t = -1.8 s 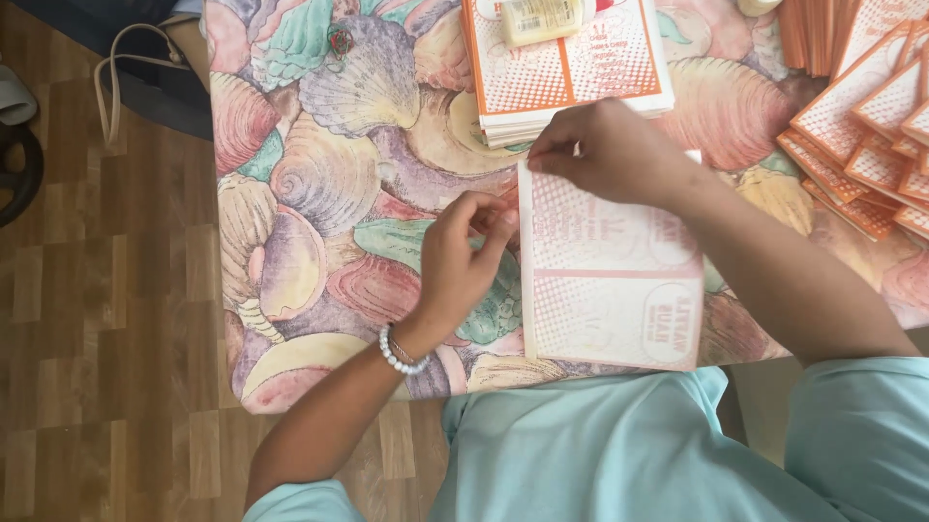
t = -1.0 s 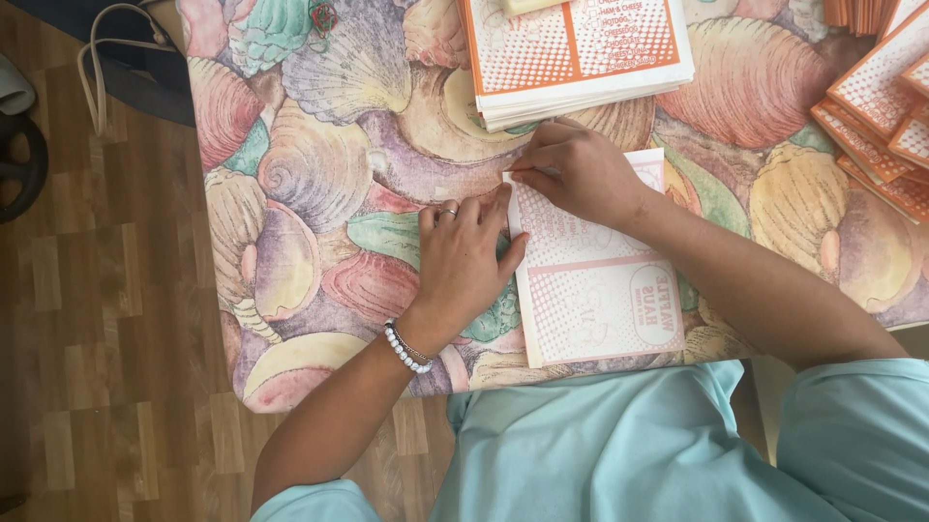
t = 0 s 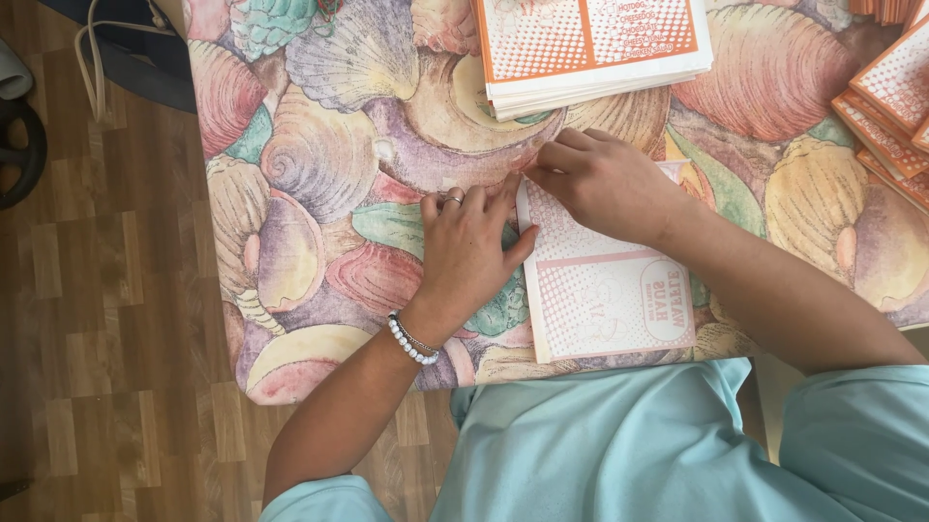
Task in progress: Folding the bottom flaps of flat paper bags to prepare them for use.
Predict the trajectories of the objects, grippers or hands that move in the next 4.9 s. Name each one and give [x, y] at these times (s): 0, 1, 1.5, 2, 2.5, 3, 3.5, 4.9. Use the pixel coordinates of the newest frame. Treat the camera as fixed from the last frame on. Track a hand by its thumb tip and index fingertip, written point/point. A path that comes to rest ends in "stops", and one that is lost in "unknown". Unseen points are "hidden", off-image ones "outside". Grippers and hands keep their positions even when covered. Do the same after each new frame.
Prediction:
left hand: [536, 232]/[518, 173] [537, 230]/[510, 174] [535, 228]/[519, 155] [544, 215]/[551, 167] [548, 208]/[560, 158] [552, 211]/[568, 163] [553, 214]/[572, 165] [553, 181]/[566, 172]
right hand: [542, 179]/[541, 181] [553, 186]/[549, 184] [551, 190]/[552, 184] [671, 145]/[638, 155] [666, 170]/[626, 159] [659, 180]/[609, 167] [660, 179]/[602, 168] [646, 169]/[625, 170]

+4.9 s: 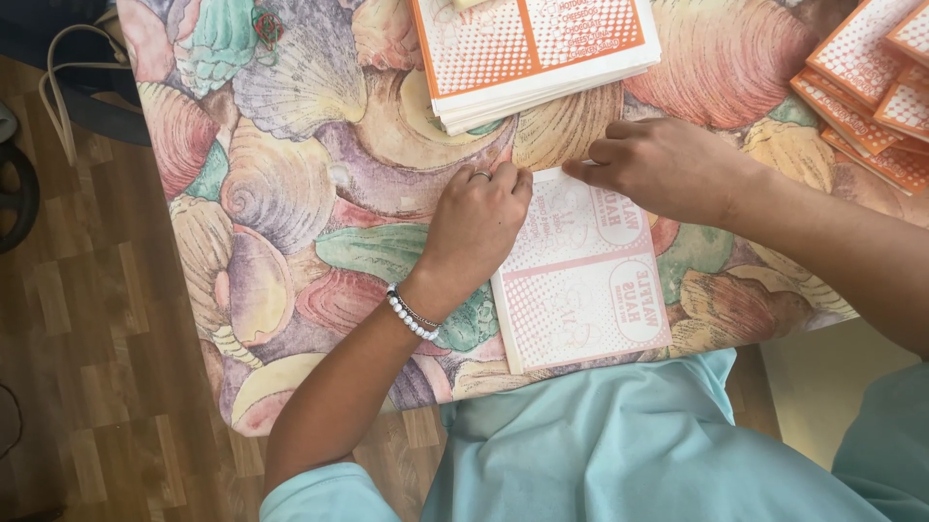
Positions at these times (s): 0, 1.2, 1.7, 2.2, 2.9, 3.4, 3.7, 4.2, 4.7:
orange and white Waffle Haus paper bag: [576, 262] [579, 258] [580, 258] [579, 258] [580, 261] [582, 261] [584, 261] [595, 143] [622, 135]
left hand: [511, 189]/[524, 179] [499, 168]/[514, 182] [509, 164]/[512, 169] [489, 182]/[515, 160] [492, 202]/[529, 176] [529, 207]/[522, 178] [532, 208]/[519, 187] [508, 159]/[488, 111] [511, 162]/[510, 153]
right hand: [603, 169]/[583, 171] [618, 154]/[590, 149] [611, 143]/[584, 145] [633, 138]/[603, 141] [612, 172]/[577, 171] [672, 165]/[651, 163] [647, 150]/[632, 82] [620, 135]/[642, 83] [663, 127]/[674, 84]

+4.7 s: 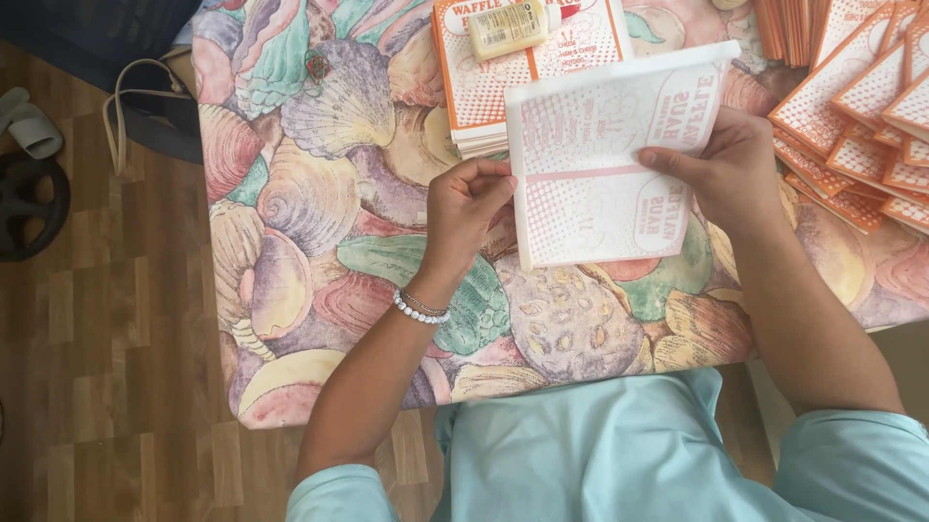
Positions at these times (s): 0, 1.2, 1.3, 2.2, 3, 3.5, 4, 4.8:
orange and white Waffle Haus paper bag: [610, 162] [583, 203] [591, 179] [572, 196] [565, 194] [550, 204] [556, 209] [554, 215]
left hand: [515, 181]/[514, 173] [563, 155]/[506, 84] [557, 171]/[515, 94] [570, 177]/[556, 138] [541, 152]/[560, 142] [534, 155]/[546, 159] [539, 159]/[555, 149] [545, 163]/[558, 162]
right hand: [643, 158]/[652, 125] [580, 159]/[608, 59] [608, 147]/[630, 69] [616, 177]/[635, 166] [603, 183]/[621, 164] [577, 227]/[599, 222] [596, 189]/[599, 174] [596, 189]/[601, 179]

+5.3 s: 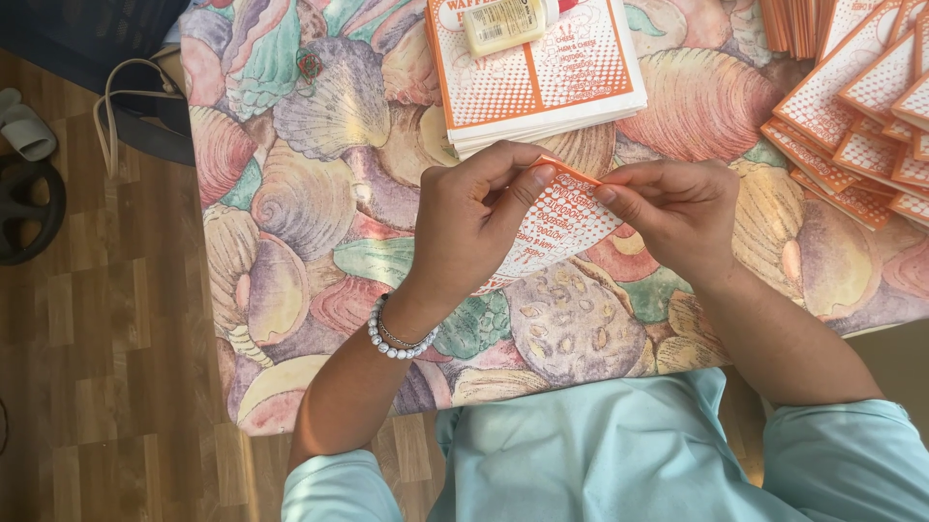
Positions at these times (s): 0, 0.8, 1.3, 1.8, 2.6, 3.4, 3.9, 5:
orange and white Waffle Haus paper bag: [552, 223] [540, 203] [533, 200] [554, 210] [601, 239] [563, 170] [571, 220] [566, 212]
left hand: [538, 167]/[555, 165] [502, 135]/[516, 135] [445, 135]/[460, 132] [483, 155]/[492, 155] [546, 190]/[545, 188] [501, 181]/[505, 169] [509, 245]/[527, 215] [517, 262]/[534, 213]
right hand: [598, 189]/[602, 181] [605, 219]/[629, 177] [581, 210]/[576, 202] [613, 200]/[615, 193] [661, 169]/[676, 164] [524, 208]/[530, 209] [543, 274]/[540, 274] [590, 249]/[581, 254]

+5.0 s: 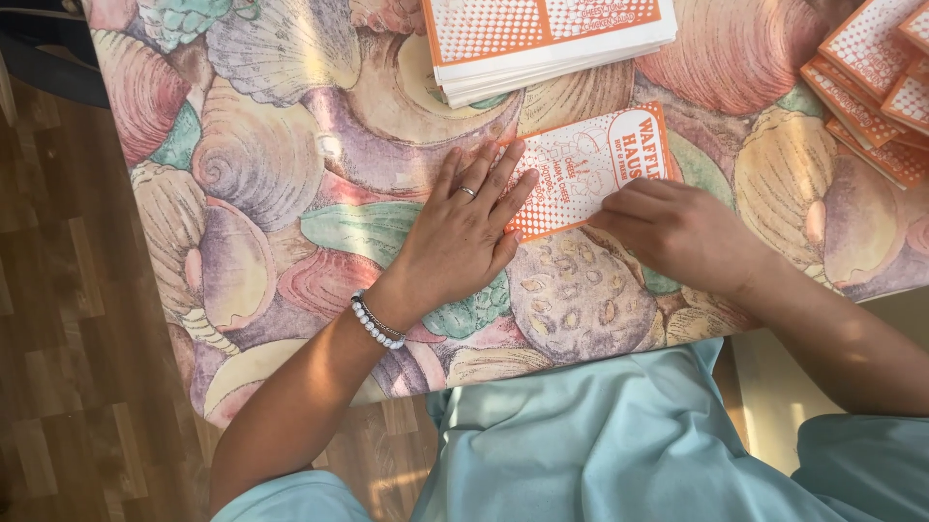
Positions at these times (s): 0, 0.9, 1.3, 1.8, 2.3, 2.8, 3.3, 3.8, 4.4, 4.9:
right hand: [605, 217]/[593, 222] [646, 220]/[629, 207] [603, 171]/[584, 151] [629, 121]/[622, 131] [608, 230]/[602, 229] [592, 182]/[564, 152] [688, 134]/[670, 152] [623, 231]/[623, 228] [685, 212]/[673, 219] [674, 150]/[632, 135]

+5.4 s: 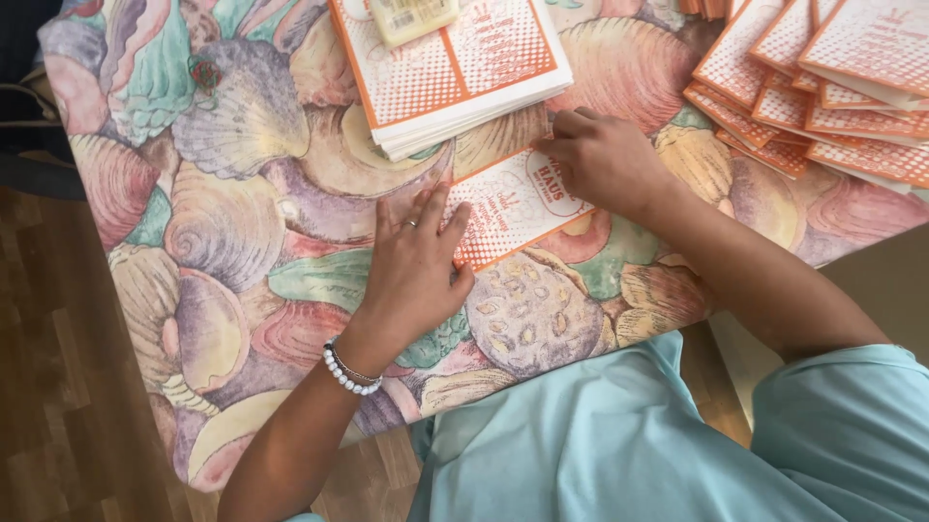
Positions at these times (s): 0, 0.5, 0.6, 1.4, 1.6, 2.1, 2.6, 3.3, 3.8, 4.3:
orange and white Waffle Haus paper bag: [514, 204] [532, 226] [530, 222] [754, 11] [918, 48] [908, 66] stops
orange and white Waffle Haus paper bag: [447, 54] [447, 54] [447, 54] [447, 54] [447, 54] [443, 22] [429, 24] [444, 37] [436, 31] [435, 29]
left hand: [467, 265]/[468, 208] [505, 197]/[497, 189] [504, 200]/[494, 195] [527, 142]/[496, 79] [441, 146]/[422, 88] [418, 119]/[416, 116] [411, 103]/[348, 53] [416, 112]/[412, 112] [412, 122]/[407, 113] [416, 118]/[396, 119]
right hand: [560, 152]/[546, 154] [513, 208]/[513, 163] [526, 191]/[554, 187] [803, 30]/outside outside [441, 104]/[436, 90] [443, 55]/[448, 41] [429, 99]/[422, 92] [431, 87]/[434, 79] [432, 76]/[437, 67]

